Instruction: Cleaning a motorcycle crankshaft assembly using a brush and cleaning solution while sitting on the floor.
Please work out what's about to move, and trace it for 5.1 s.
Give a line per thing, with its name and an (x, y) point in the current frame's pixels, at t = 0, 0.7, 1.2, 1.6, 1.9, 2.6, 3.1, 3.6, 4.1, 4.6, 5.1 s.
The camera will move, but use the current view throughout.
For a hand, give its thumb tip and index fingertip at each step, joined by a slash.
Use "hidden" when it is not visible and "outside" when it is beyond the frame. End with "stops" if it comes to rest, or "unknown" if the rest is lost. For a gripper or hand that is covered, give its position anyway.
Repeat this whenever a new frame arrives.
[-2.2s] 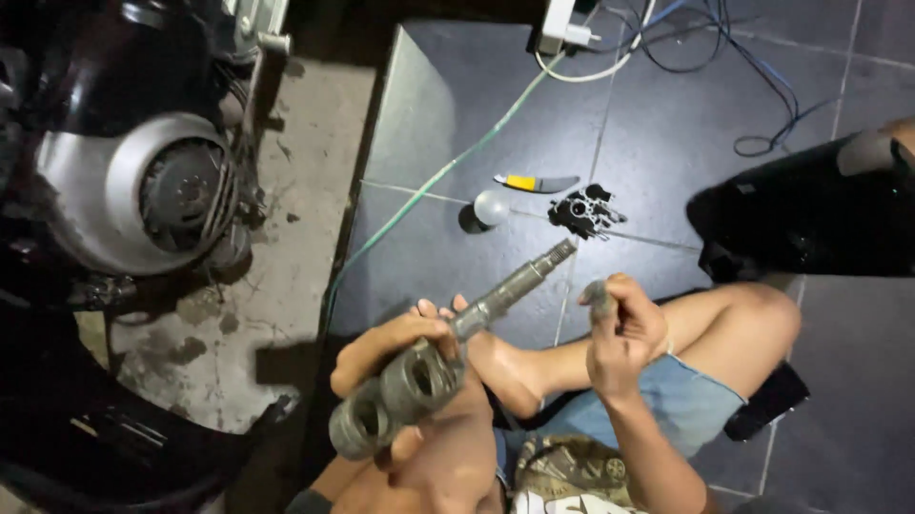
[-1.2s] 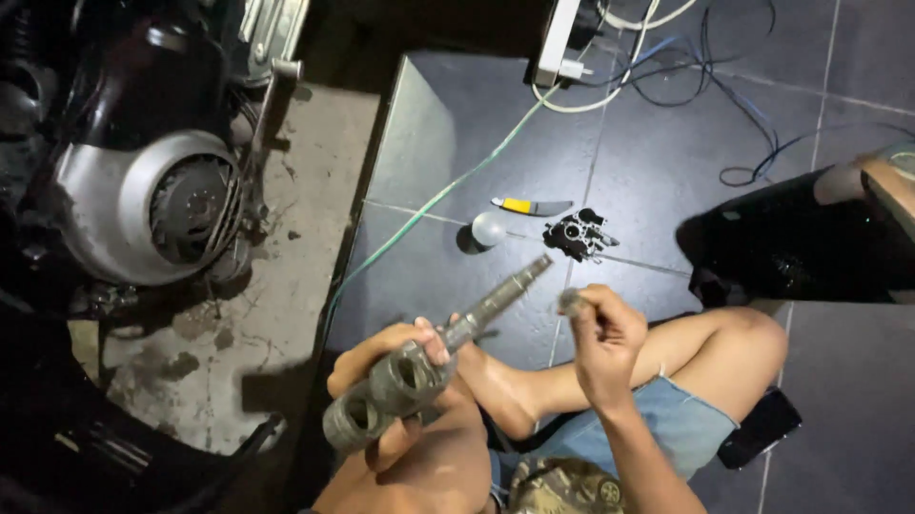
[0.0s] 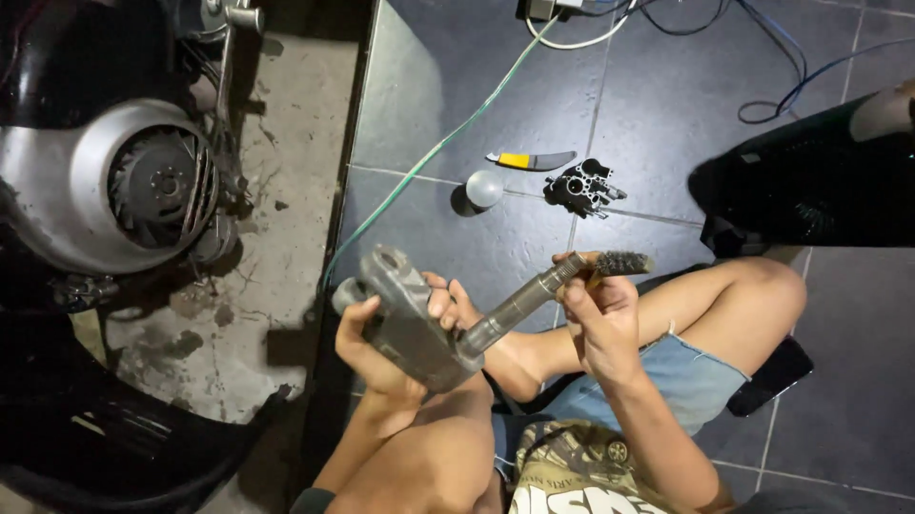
gray metal forked arm with shaft: (443, 340) (428, 339) (433, 335) (427, 336) (422, 349) (410, 338) (432, 336) (422, 334) (448, 335) (462, 332) (492, 328)
yellow-handled wire brush: (600, 268) (590, 295) (568, 278) (566, 273) (577, 317) (582, 277) (549, 296) (551, 281) (523, 317) (522, 327) (538, 345)
left hand: (367, 306)/(432, 281) (352, 306)/(417, 281) (372, 316)/(419, 286) (363, 323)/(414, 292) (362, 337)/(407, 321) (366, 375)/(396, 302) (420, 337)/(426, 302) (369, 352)/(412, 295) (380, 292)/(442, 281) (423, 266)/(460, 280) (446, 344)/(494, 303)
right hand: (570, 293)/(575, 269) (579, 287)/(601, 274) (546, 271)/(556, 275) (531, 267)/(543, 274) (555, 304)/(560, 304) (565, 284)/(576, 292) (531, 291)/(541, 301) (530, 273)/(542, 280) (508, 310)/(500, 280) (498, 335)/(483, 321) (552, 296)/(530, 284)

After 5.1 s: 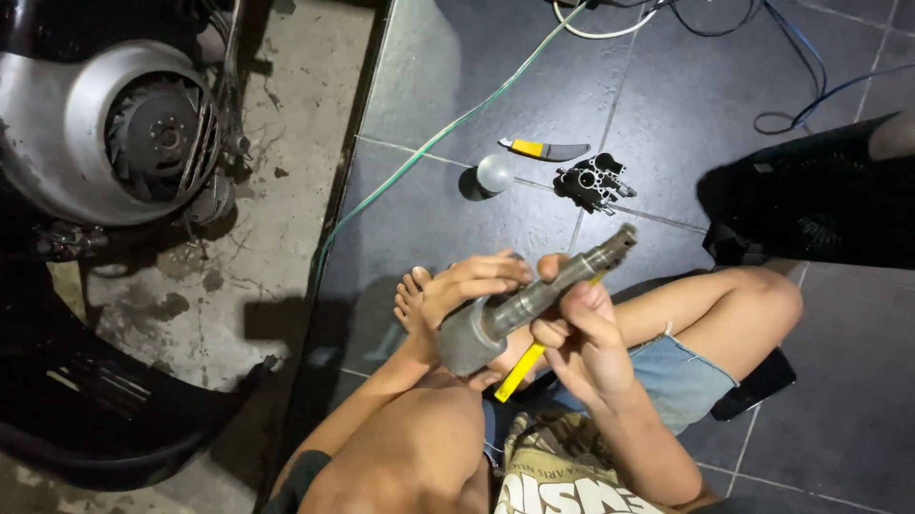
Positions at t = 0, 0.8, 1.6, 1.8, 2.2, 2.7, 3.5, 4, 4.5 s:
gray metal forked arm with shaft: (508, 311) (462, 315) (471, 310) (482, 282) (492, 299) stops
yellow-handled wire brush: (552, 331) (583, 264) (573, 248) (557, 246) (551, 259) (551, 259) (528, 273) (537, 278) (534, 265)
left hand: (464, 323)/(511, 286) (479, 342)/(450, 319) (494, 330)/(459, 302) (496, 309)/(469, 284) (507, 316)/(487, 291) (496, 302)/(491, 304) stops
right hand: (571, 283)/(548, 271) (564, 255)/(568, 236) (533, 224)/(521, 218) (518, 229)/(514, 222) (537, 249)/(535, 232) (518, 246)/(516, 230) (518, 270)/(511, 248) (538, 268)/(529, 250) (535, 263)/(517, 248)

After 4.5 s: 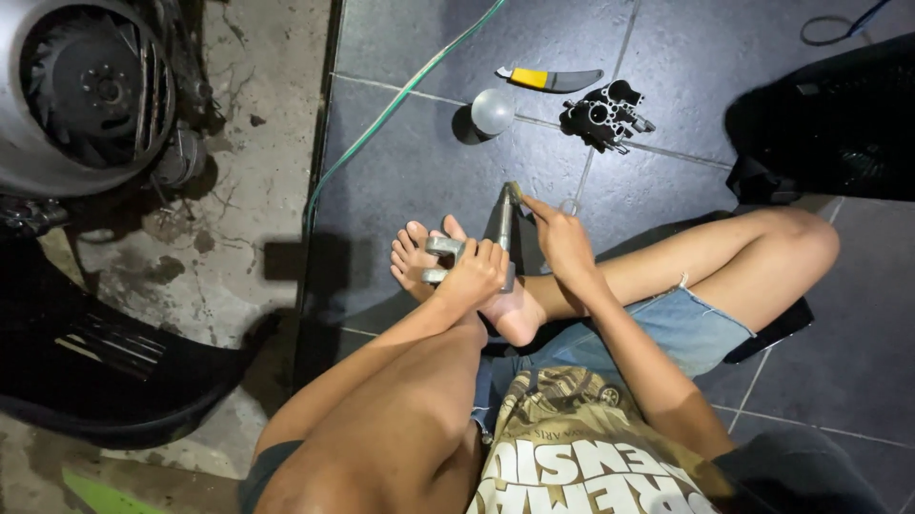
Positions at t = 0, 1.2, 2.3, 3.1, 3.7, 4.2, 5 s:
yellow-handled wire brush: (538, 217) (527, 212) (525, 200) (524, 212) (514, 208) (509, 200) (512, 199)
right hand: (538, 215)/(520, 198) (531, 219)/(514, 197) (532, 213)/(513, 183) (530, 224)/(511, 197) (523, 224)/(502, 194) (518, 206)/(495, 182) (519, 209)/(498, 182)

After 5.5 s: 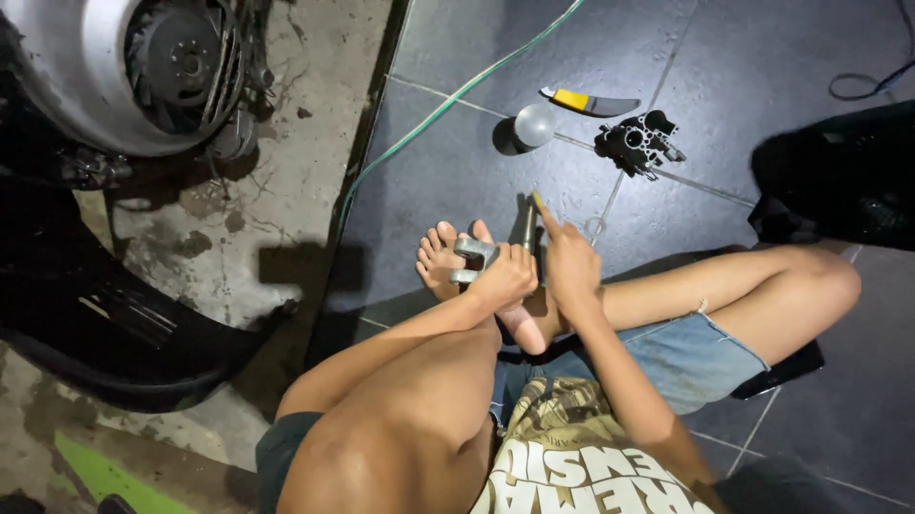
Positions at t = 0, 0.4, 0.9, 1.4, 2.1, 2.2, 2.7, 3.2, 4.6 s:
yellow-handled wire brush: (552, 224) (545, 214) (551, 218) (551, 224) (548, 218) (546, 216) (547, 203) (556, 210) (546, 206)
right hand: (555, 234)/(537, 206) (542, 217)/(530, 198) (548, 225)/(538, 203) (551, 229)/(541, 214) (544, 219)/(533, 204) (545, 215)/(531, 198) (543, 204)/(530, 193) (554, 212)/(541, 200) (545, 205)/(530, 192)

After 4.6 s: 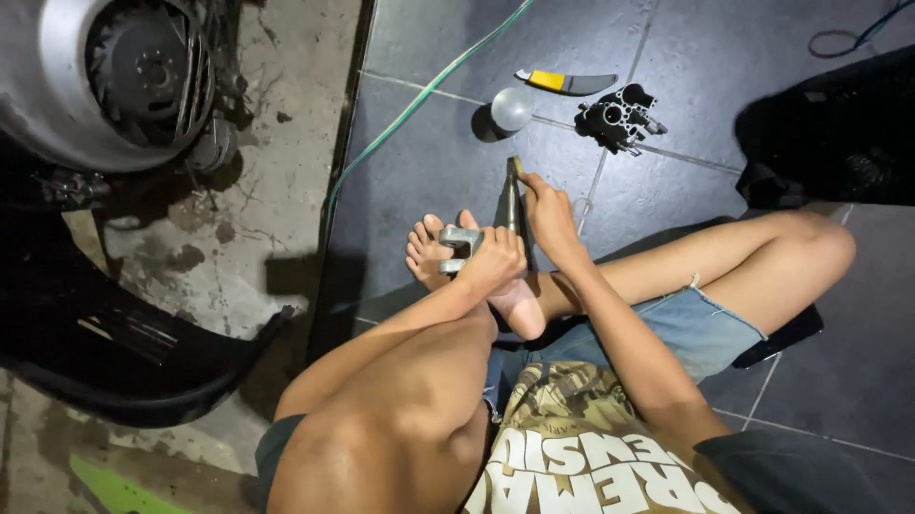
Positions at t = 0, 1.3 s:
gray metal forked arm with shaft: (493, 241) (480, 221)
yellow-handled wire brush: (532, 191) (629, 201)
left hand: (514, 244)/(505, 242) (438, 221)/(483, 224)
right hand: (531, 190)/(515, 178) (626, 210)/(610, 203)

